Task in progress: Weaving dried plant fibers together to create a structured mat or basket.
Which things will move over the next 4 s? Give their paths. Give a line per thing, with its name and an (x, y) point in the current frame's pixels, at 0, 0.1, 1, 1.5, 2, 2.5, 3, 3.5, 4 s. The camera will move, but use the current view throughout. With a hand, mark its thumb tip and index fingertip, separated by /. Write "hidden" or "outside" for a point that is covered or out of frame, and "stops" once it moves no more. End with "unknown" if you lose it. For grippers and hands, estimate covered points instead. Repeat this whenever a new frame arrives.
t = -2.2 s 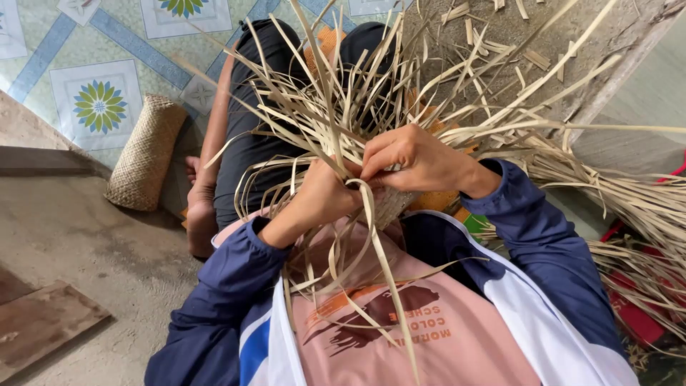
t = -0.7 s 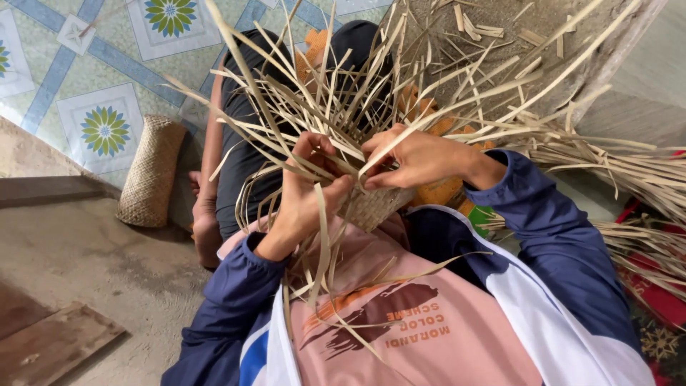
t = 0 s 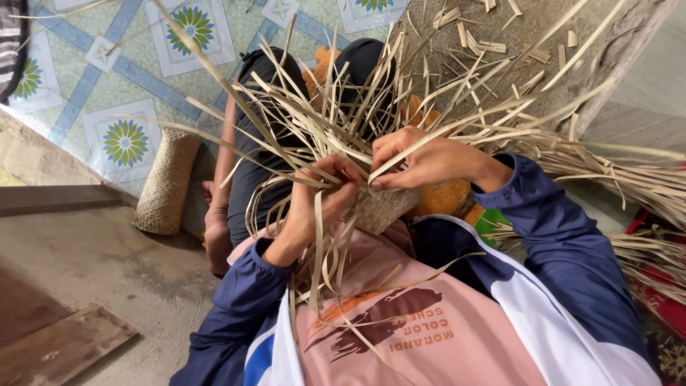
partly woven straw basket with loose strands: (375, 197) (375, 197) (372, 200) (380, 200) (366, 189) (382, 199) (392, 203) (362, 184) (372, 192)
left hand: (356, 188)/(361, 182) (356, 190)/(360, 181) (355, 181)/(351, 184) (365, 191)/(359, 182) (358, 180)/(352, 177) (377, 198)/(361, 187) (389, 197)/(388, 188) (372, 168)/(366, 163) (376, 176)/(368, 178)
right hand: (375, 188)/(377, 188) (376, 188)/(376, 186) (374, 197)/(378, 196) (392, 188)/(393, 188) (379, 211)/(379, 186) (377, 240)/(379, 238) (387, 171)/(385, 170) (360, 152)/(346, 128) (383, 178)/(383, 180)

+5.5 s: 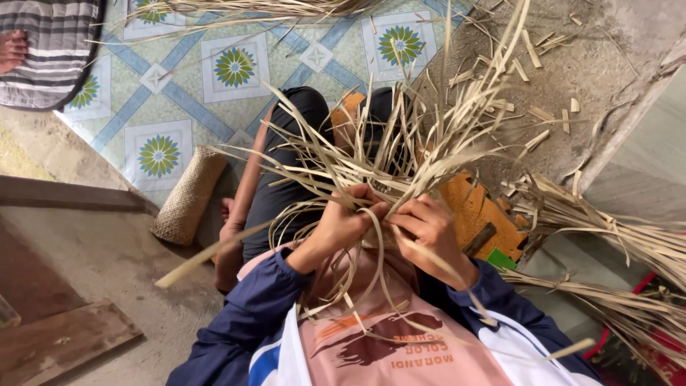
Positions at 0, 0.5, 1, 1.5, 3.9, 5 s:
partly woven straw basket with loose strands: (387, 228) (395, 225) (390, 210) (387, 211) (414, 193) (408, 210)
left hand: (388, 209)/(384, 211) (400, 219)/(398, 208) (390, 200)/(387, 191) (392, 193)/(385, 187) (383, 183)/(383, 174) (410, 186)/(404, 188)
right hand: (389, 216)/(388, 222) (397, 188)/(394, 191) (397, 194)/(401, 187) (399, 196)/(399, 195) (283, 261)/(272, 260) (414, 184)/(418, 184)

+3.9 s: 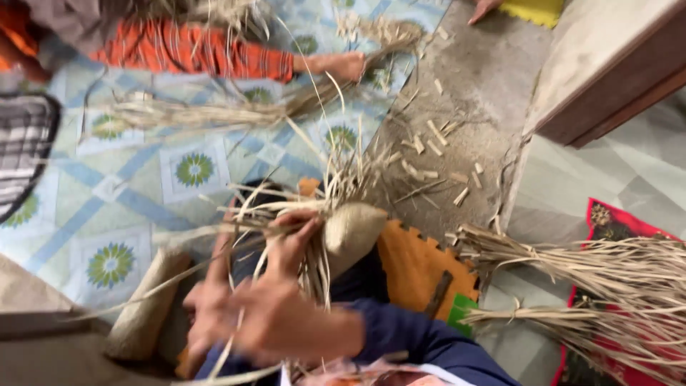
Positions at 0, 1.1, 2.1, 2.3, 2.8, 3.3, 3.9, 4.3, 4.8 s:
partly woven straw basket with loose strands: (343, 231) (339, 246) (338, 250) (336, 250) (343, 246) (339, 249) (340, 250) (341, 245) (331, 250)
left hand: (313, 229)/(312, 222) (334, 225)/(331, 229) (334, 229)/(322, 227) (335, 229)/(321, 227) (344, 235)/(332, 228) (338, 228)/(326, 223) (339, 234)/(324, 224) (338, 232)/(324, 222) (335, 232)/(330, 226)
right hand: (224, 326)/(212, 327) (337, 222)/(340, 221) (345, 260)/(331, 235) (333, 237)/(333, 236) (338, 221)/(342, 222) (336, 233)/(334, 231) (336, 230)/(345, 202) (340, 223)/(341, 217) (329, 242)/(333, 242)

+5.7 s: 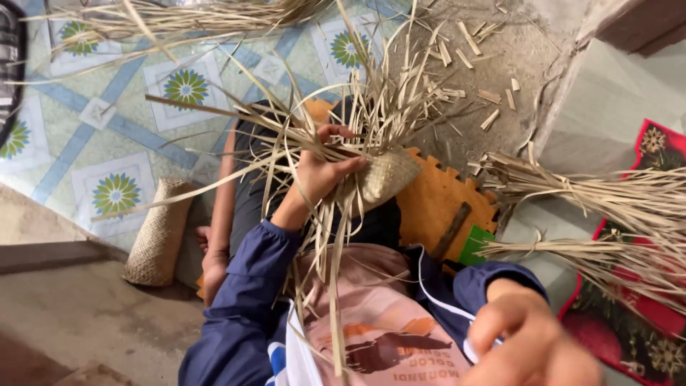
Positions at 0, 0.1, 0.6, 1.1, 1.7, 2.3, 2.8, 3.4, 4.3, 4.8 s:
partly woven straw basket with loose strands: (373, 178) (376, 180) (371, 180) (373, 182) (371, 199) (378, 216) (382, 207) stops
left hand: (375, 166)/(359, 134) (374, 166)/(358, 137) (251, 133)/(247, 133) (337, 171)/(337, 168) (364, 188)/(356, 182) (375, 202)/(380, 196) (373, 188)/(376, 184) (373, 194)/(375, 191) (375, 185)/(372, 183) (370, 189)/(365, 188)
right hand: (502, 375)/outside (461, 264)/(485, 288) (322, 216)/(330, 216) (334, 242)/(332, 231) (373, 186)/(371, 174) (385, 208)/(384, 196) (381, 193)/(391, 186) (372, 194)/(382, 186) (384, 183)/(385, 177) (378, 187)/(378, 183)

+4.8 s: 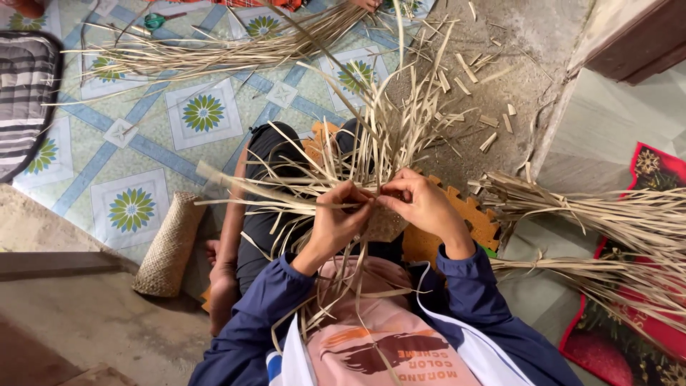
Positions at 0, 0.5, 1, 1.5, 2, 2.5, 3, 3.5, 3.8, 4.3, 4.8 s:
partly woven straw basket with loose strands: (383, 219) (383, 220) (381, 217) (395, 197) (394, 202) (369, 215) (365, 220) (371, 219) (374, 223) (369, 222) (375, 222)
left hand: (373, 202)/(368, 202) (371, 205)/(365, 204) (367, 200)/(362, 200) (370, 200)/(359, 200) (370, 204)/(358, 191) (361, 203)/(345, 188) (360, 202)/(343, 188) (361, 210)/(347, 190) (364, 210)/(349, 192) (366, 204)/(345, 188) (373, 209)/(359, 191)
right hand: (380, 200)/(381, 196) (374, 202)/(380, 197) (374, 197)/(378, 201) (382, 217)/(378, 212) (368, 259)/(367, 252) (367, 233)/(370, 208) (366, 202)/(363, 204) (379, 198)/(377, 197) (377, 207)/(376, 200) (372, 218)/(369, 216) (385, 207)/(378, 197)

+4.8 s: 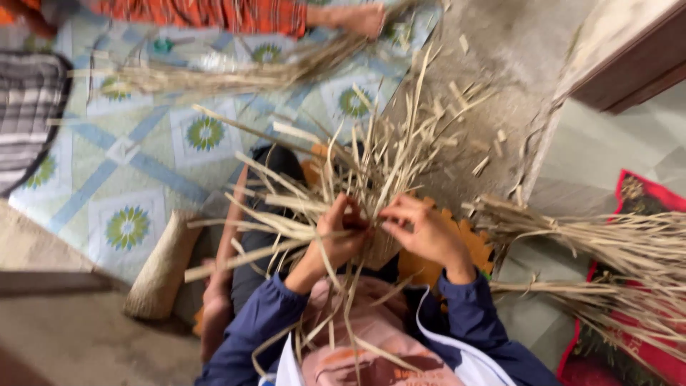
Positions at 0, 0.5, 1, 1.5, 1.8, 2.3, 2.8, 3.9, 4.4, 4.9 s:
partly woven straw basket with loose strands: (375, 242) (384, 245) (380, 244) (377, 234) (385, 241) (368, 250) (363, 249) (377, 245) (378, 249) (373, 255)
left hand: (373, 230)/(359, 212) (376, 234)/(365, 229) (375, 226)/(378, 207) (370, 214)/(369, 213) (370, 226)/(370, 222) (360, 234)/(359, 231) (363, 231)/(355, 227) (372, 235)/(359, 211) (372, 237)/(359, 219) (378, 242)/(374, 231)
right hand: (384, 227)/(378, 218) (376, 225)/(370, 216) (373, 222)/(374, 218) (382, 210)/(379, 204) (380, 211)/(395, 217) (367, 225)/(376, 223) (366, 241)/(369, 241) (383, 222)/(382, 220) (378, 228)/(382, 220) (379, 253)/(375, 251)

